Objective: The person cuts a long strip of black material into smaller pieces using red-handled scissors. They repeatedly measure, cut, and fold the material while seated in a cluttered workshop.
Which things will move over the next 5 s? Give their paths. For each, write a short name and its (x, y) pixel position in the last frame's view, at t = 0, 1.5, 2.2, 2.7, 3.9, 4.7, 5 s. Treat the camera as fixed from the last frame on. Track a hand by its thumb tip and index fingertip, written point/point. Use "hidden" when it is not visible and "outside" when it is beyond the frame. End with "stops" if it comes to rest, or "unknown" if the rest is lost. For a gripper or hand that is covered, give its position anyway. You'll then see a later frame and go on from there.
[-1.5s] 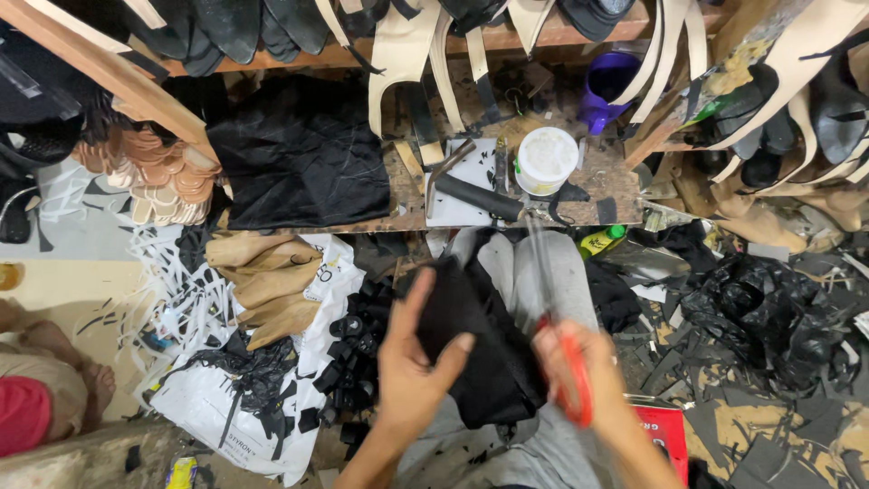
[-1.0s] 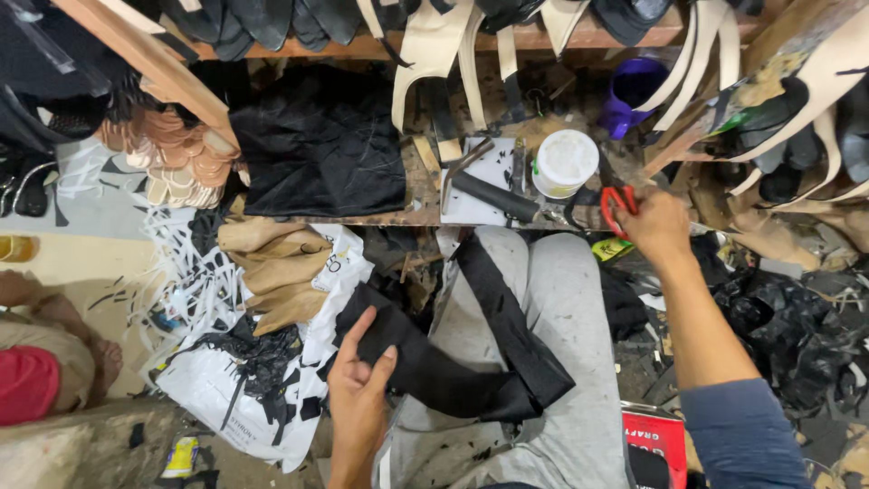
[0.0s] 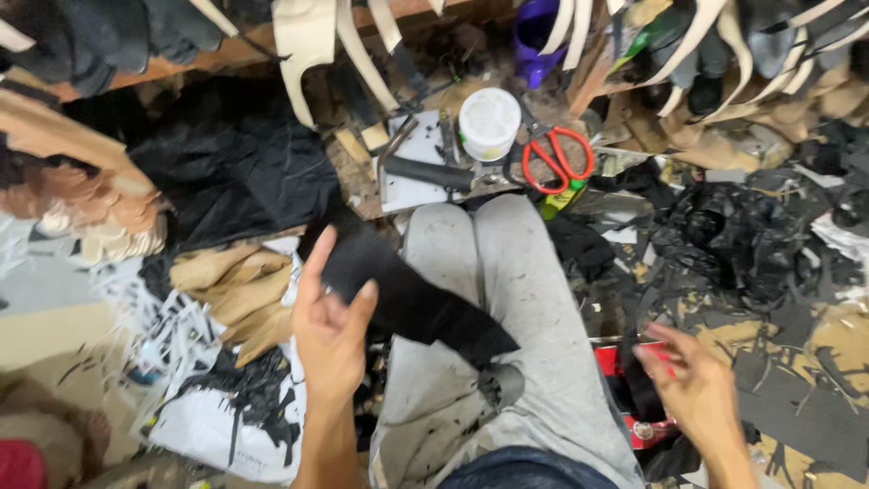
long wide black material strip: (414, 302) (439, 296) (515, 287) (522, 288) (590, 264) (542, 275) (534, 287)
grey shoe heel block: (500, 386) (500, 386) (500, 386) (500, 386) (461, 344) (449, 317) (440, 311)
left hand: (375, 288)/(328, 235) (446, 339)/(449, 320) (247, 294)/(262, 283) (351, 285)/(366, 282) (469, 356)/(461, 321) (459, 321)/(434, 285) (457, 321)/(432, 283)
right hand: (641, 353)/(654, 323) (474, 338)/(464, 323) (749, 237)/(752, 222) unknown

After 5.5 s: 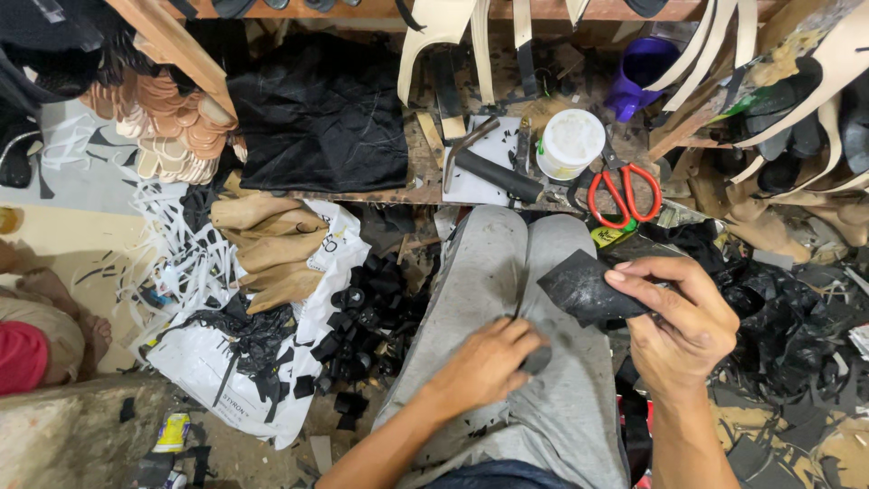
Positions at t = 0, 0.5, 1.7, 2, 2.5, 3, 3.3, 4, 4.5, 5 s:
red-handled scissors: (615, 173) (615, 173) (647, 241) (531, 318) (520, 337) (518, 337) (519, 336) (529, 324) (529, 324) (651, 219)
long wide black material strip: (593, 289) (559, 302) (514, 269) (515, 276) (519, 286) (516, 285) (518, 284) (535, 291) (537, 289) (510, 289)
left hand: (528, 371)/(545, 333) (482, 304)/(495, 259) (532, 290)/(525, 250) (490, 265)/(464, 225) (496, 279)/(465, 239) (491, 277)/(460, 237) (493, 280)/(462, 239) (507, 293)/(479, 251) (508, 292)/(479, 250) (443, 280)/(437, 242)
right hand: (622, 299)/(618, 273) (601, 272)/(586, 234) (570, 277)/(597, 260) (541, 338)/(510, 325) (501, 362)/(499, 291) (506, 357)/(506, 361) (509, 351)/(503, 355) (523, 327)/(509, 343) (532, 334)/(510, 345) (622, 212)/(636, 226)

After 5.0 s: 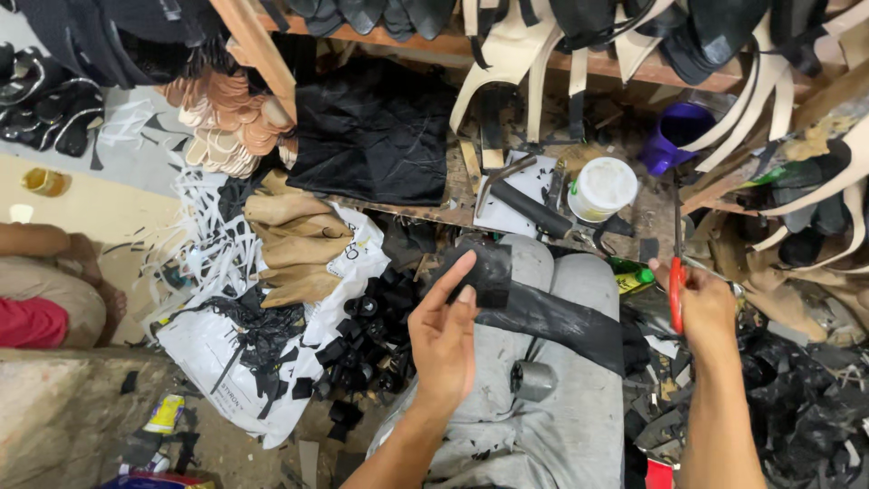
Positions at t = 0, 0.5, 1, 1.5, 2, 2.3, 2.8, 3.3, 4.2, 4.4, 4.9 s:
red-handled scissors: (676, 269) (658, 230) (655, 241) stops
long wide black material strip: (536, 310) (568, 310) (652, 304) (699, 310) (588, 340) (573, 344) (572, 347) (568, 346) (567, 340) (565, 345) (541, 316)
grey shoe heel block: (534, 380) (534, 380) (526, 358) (518, 335) (514, 316) (516, 317) (518, 318) (518, 317) (515, 322) (517, 325) (496, 308)
left hand: (472, 292)/(471, 254) (504, 300)/(496, 294) (535, 383)/(545, 350) (508, 339)/(508, 295) (494, 330)/(496, 278) (500, 330)/(502, 281) (501, 330)/(500, 282) (512, 339)/(503, 280) (523, 352)/(508, 288) (525, 352)/(513, 298) (499, 308)/(491, 292)
right hand: (649, 256)/(661, 273) (636, 243)/(659, 204) (767, 295)/(772, 287) (720, 315)/(727, 294) (593, 342)/(586, 323) (572, 351)/(569, 333) (568, 352)/(565, 336) (568, 353)/(562, 334) (561, 320)/(567, 316) (556, 328)/(560, 326) (559, 335)/(555, 368)

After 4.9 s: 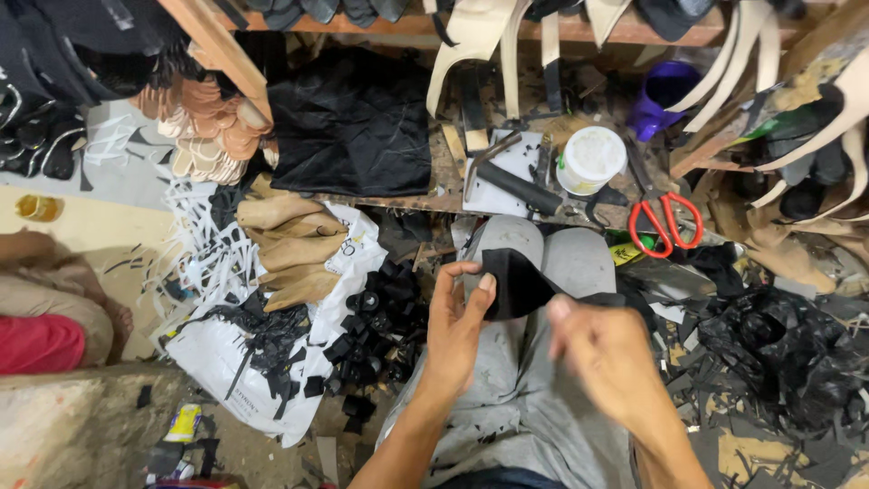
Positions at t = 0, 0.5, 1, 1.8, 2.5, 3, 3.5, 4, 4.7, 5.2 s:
long wide black material strip: (536, 289) (538, 288) (633, 302) (601, 295) (606, 289) (588, 274) (588, 272) (596, 274) (578, 276) (579, 277)
grey shoe heel block: (489, 285) (474, 280) (501, 274) (540, 304) (543, 299) (529, 288) (526, 283) (536, 284) (519, 278) (523, 285)
left hand: (491, 285)/(482, 269) (477, 280)/(465, 258) (509, 272)/(504, 248) (564, 326)/(537, 280) (553, 312)/(539, 257) (531, 286)/(534, 271) (524, 284)/(523, 252) (536, 290)/(523, 242) (536, 292)/(510, 239) (532, 304)/(504, 240)
right hand: (557, 307)/(556, 342) (536, 335)/(553, 329) (794, 294)/(808, 280) (594, 295)/(590, 276) (585, 288)/(596, 280) (574, 269)/(581, 259) (578, 262)/(583, 262) (571, 276)/(581, 268) (573, 275)/(579, 265) (556, 278)/(562, 263)

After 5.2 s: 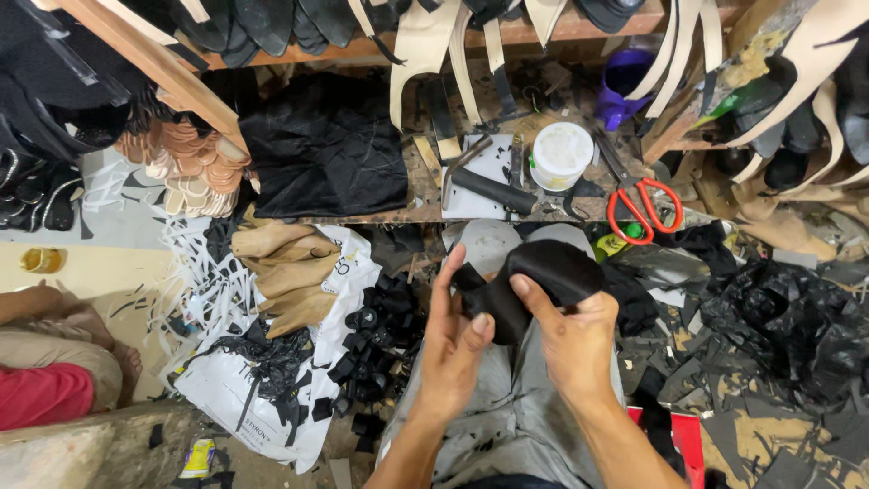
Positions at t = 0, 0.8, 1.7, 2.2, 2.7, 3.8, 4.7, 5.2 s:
red-handled scissors: (631, 189) (631, 189) (631, 189) (631, 189) (631, 189) (625, 152) (625, 285) (634, 435)
long wide black material strip: (539, 281) (578, 320) (552, 310) (544, 287) (540, 260) (534, 212) (535, 294) (535, 302)
grey shoe heel block: (481, 296) (478, 301) (478, 300) (483, 280) (484, 256) (478, 210) (506, 323) (494, 325)
left hand: (488, 317)/(460, 250) (503, 344)/(439, 262) (502, 328)/(466, 259) (496, 304)/(460, 246) (478, 253)/(474, 220) (455, 200)/(474, 188) (513, 342)/(509, 295) (493, 347)/(508, 306)
right hand: (517, 284)/(523, 268) (558, 323)/(572, 315) (523, 317)/(537, 305) (525, 292)/(534, 279) (511, 262)/(519, 253) (635, 180)/(641, 144) (571, 305)/(583, 293) (613, 462)/(634, 423)

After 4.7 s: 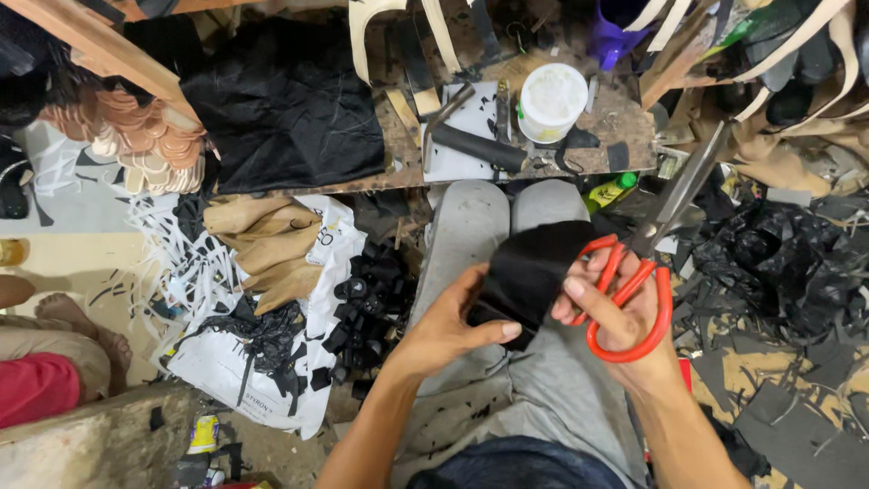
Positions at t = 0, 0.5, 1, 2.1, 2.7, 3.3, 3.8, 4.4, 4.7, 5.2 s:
red-handled scissors: (641, 255) (641, 412) (587, 402) (562, 383) (555, 288) (550, 277) (552, 287) (557, 293) (552, 285) (557, 265)
long wide black material strip: (534, 272) (534, 282) (541, 310) (574, 258) stops
grey shoe heel block: (502, 310) (489, 314) (494, 347) (472, 330) (467, 303) (478, 305) (475, 295) (483, 295) (483, 300) (479, 306)
left hand: (512, 333)/(504, 275) (489, 342)/(504, 289) (503, 385)/(518, 318) (475, 363)/(483, 301) (472, 338)/(463, 280) (471, 310)/(472, 286) (484, 310)/(468, 273) (498, 321)/(474, 275) (500, 329)/(472, 286) (495, 332)/(466, 292)
right hand: (579, 286)/(593, 271) (626, 448)/(647, 402) (565, 439)/(588, 369) (544, 416)/(576, 393) (503, 332)/(524, 290) (500, 304)/(523, 282) (510, 297)/(531, 286) (515, 306)/(541, 288) (509, 311)/(539, 285) (516, 285)/(539, 271)

